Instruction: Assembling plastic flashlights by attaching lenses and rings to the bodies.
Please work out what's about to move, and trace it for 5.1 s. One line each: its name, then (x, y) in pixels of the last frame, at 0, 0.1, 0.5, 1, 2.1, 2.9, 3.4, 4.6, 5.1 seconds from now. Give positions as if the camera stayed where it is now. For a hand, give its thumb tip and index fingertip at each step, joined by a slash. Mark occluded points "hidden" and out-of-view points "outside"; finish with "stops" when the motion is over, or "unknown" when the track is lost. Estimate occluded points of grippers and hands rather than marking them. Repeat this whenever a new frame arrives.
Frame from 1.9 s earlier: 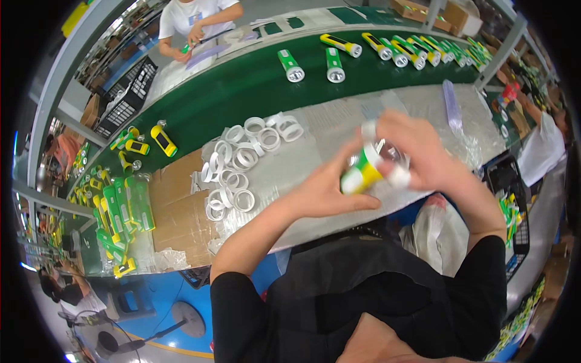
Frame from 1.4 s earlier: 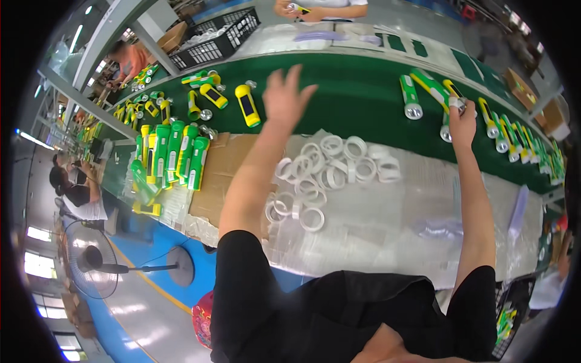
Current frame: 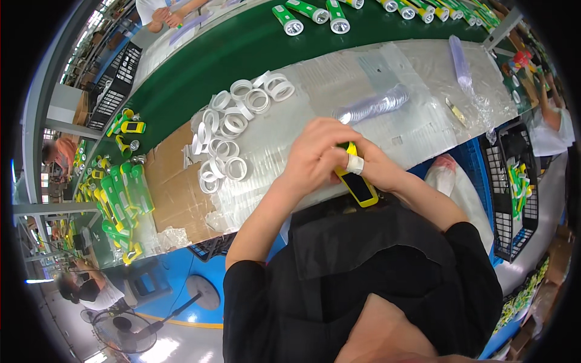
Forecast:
green and yellow flashlight: (356, 179) (357, 181) (380, 171) (365, 170) (347, 129) (326, 131) (339, 131) (342, 132) (336, 82)
white plastic ring: hidden hidden hidden hidden (304, 132) (307, 110) (344, 103) (353, 99) (353, 68)
left hand: (338, 142)/(350, 131) (357, 162)/(366, 138) (349, 129)/(341, 100) (347, 141)/(359, 120) (298, 135)/(292, 120) (315, 137)/(308, 117) (348, 133)/(342, 106) (357, 121)/(348, 99) (347, 109)/(333, 76)
right hand: (335, 156)/(326, 142) (337, 155)/(329, 138) (380, 138)/(364, 131) (359, 140)/(341, 133) (354, 106)/(333, 95) (315, 125)/(302, 100) (357, 122)/(347, 91) (351, 116)/(355, 92) (342, 60)/(339, 58)

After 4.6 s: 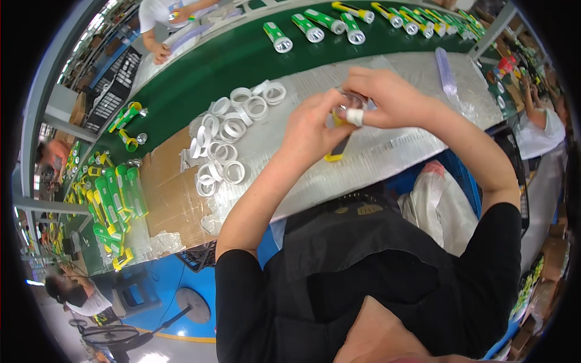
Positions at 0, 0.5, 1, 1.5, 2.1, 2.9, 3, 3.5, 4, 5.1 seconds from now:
green and yellow flashlight: (341, 134) (335, 90) (306, 22) (296, 22) (325, 28) stops
green and yellow flashlight: (128, 140) (128, 140) (123, 134) (133, 114) (319, 147) (352, 176) (362, 162) (368, 163) (336, 185) (311, 140)
white plastic ring: (350, 105) (347, 77) hidden hidden (334, 32) stops
left hand: (354, 127)/(346, 105) (344, 116)/(331, 86) (145, 123)/(128, 123) (143, 111)/(138, 118) (305, 154)/(299, 125) (346, 159)/(349, 140) (343, 140)/(340, 115) (338, 144)/(339, 117) (324, 165)/(332, 147) (301, 125)/(281, 118)
right hand: (348, 121)/(352, 100) (341, 71)/(337, 69) (318, 24)/(329, 18) (305, 35)/(299, 17) (319, 159)/(308, 126) (333, 155)/(324, 142) (352, 141)/(336, 134) (360, 144)/(341, 138) (325, 163)/(311, 159) (302, 136)/(294, 115)

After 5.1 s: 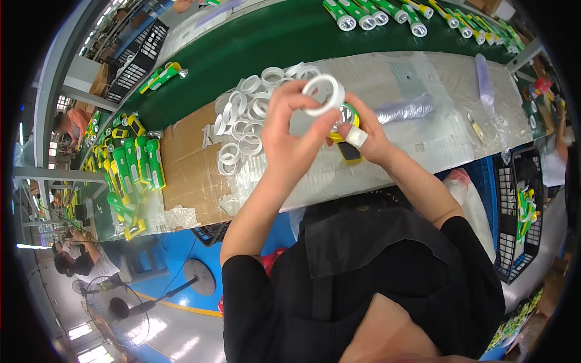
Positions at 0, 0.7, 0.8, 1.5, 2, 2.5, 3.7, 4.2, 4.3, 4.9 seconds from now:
green and yellow flashlight: (346, 134) (347, 135) (345, 135) (347, 131) (349, 136) (351, 139) (361, 162) (360, 162) (361, 163) (361, 172)
white plastic ring: (322, 95) (321, 90) (325, 93) (304, 81) (292, 124) stops
left hand: (335, 114)/(314, 104) (331, 110)/(318, 101) (334, 111)/(320, 100) (317, 97)/(304, 92) (329, 142)/(326, 130) (331, 142)/(332, 137) (324, 138)/(327, 131) (329, 158)/(332, 152) (328, 162)/(332, 154) (345, 164)/(351, 139)
right hand: (334, 125)/(327, 102) (333, 133)/(328, 107) (330, 135)/(325, 109) (332, 142)/(329, 107) (332, 151)/(334, 111) (341, 150)/(343, 113) (338, 146)/(333, 129) (343, 155)/(334, 136) (343, 159)/(335, 137) (348, 172)/(330, 145)

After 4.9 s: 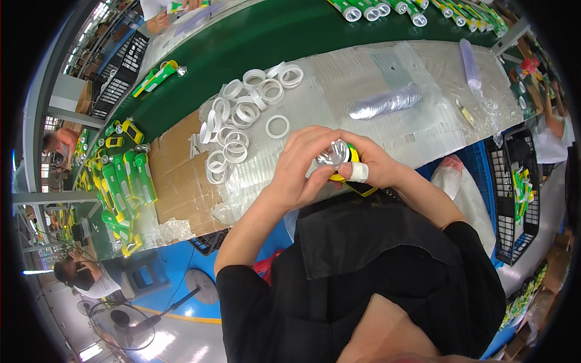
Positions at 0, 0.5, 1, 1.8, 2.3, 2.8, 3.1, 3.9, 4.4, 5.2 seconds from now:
green and yellow flashlight: (350, 170) (350, 171) (347, 152) (334, 129) (344, 130) (353, 127) (352, 128) (352, 130) (353, 129) (376, 107)
white plastic ring: (277, 126) (277, 126) (277, 126) (313, 119) (346, 106) (362, 101) (361, 96) (360, 95) (359, 95) (395, 97)
left hand: (333, 163)/(337, 137) (337, 169)/(346, 139) (287, 133)/(278, 116) (325, 148)/(315, 120) (348, 143)/(343, 106) (368, 128)/(361, 103) (366, 121)/(363, 99) (362, 117)/(357, 100) (370, 117)/(363, 97) (384, 133)/(363, 66)
right hand: (336, 171)/(317, 145) (334, 173)/(321, 146) (342, 158)/(328, 133) (321, 137)/(312, 109) (359, 128)/(348, 87) (380, 119)/(367, 95) (371, 106)/(376, 83) (349, 111)/(358, 85) (362, 100)/(381, 75) (384, 107)/(380, 72)

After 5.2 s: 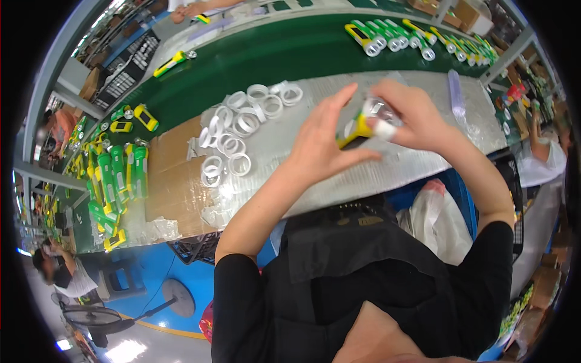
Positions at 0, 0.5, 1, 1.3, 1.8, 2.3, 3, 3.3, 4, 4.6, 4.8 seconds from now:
green and yellow flashlight: (365, 125) (304, 69) (317, 25) (346, 34) stops
green and yellow flashlight: (145, 117) (145, 117) (150, 115) (253, 74) (363, 184) (367, 184) (372, 164) (354, 164) (349, 125) (338, 129) (343, 129)
white plastic ring: (381, 115) (331, 59) (346, 48) (355, 42) stops
white plastic ring: hidden hidden hidden hidden hidden hidden hidden hidden (295, 133) (321, 112) (326, 115)
left hand: (370, 147)/(357, 87) (306, 92)/(294, 64) (164, 118)/(159, 116) (259, 111)/(259, 100) (319, 111)/(350, 119) (368, 179)/(369, 148) (352, 150)/(360, 125) (336, 151)/(350, 136) (297, 137)/(295, 127) (330, 145)/(321, 117) (333, 147)/(327, 118)
right hand: (372, 123)/(370, 94) (325, 51)/(321, 49) (322, 41)/(322, 32) (280, 68)/(282, 74) (344, 178)/(333, 162) (345, 166)/(336, 152) (362, 144)/(345, 137) (339, 151)/(325, 143) (346, 119)/(332, 106) (319, 134)/(317, 110) (330, 129)/(325, 98)

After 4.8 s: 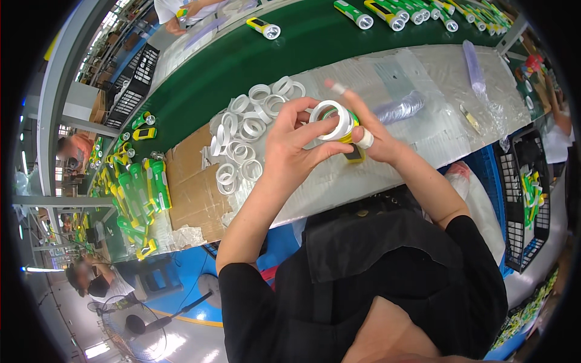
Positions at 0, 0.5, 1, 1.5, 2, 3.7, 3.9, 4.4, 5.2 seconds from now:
green and yellow flashlight: (349, 136) (365, 138) (365, 136) (364, 139) (384, 117) (339, 20) stops
green and yellow flashlight: (162, 185) (162, 185) (162, 185) (162, 185) (162, 185) (361, 168) (374, 188) (376, 169) (363, 171)
white plastic ring: (329, 121) (373, 109) (372, 106) (372, 105) (403, 98) (352, 27) stops
left hand: (344, 149)/(334, 119) (377, 138)/(373, 113) (376, 129)/(371, 107) (380, 128)/(375, 108) (392, 142)/(364, 76) (321, 135)/(311, 108) (366, 156)/(368, 142) (364, 136)/(364, 111) (346, 143)/(354, 123)
right hand: (338, 130)/(330, 95) (387, 126)/(377, 99) (370, 126)/(378, 88) (372, 112)/(391, 90) (402, 107)/(391, 81) (330, 155)/(319, 142) (354, 197)/(343, 175) (373, 138)/(362, 127) (345, 137)/(332, 132)

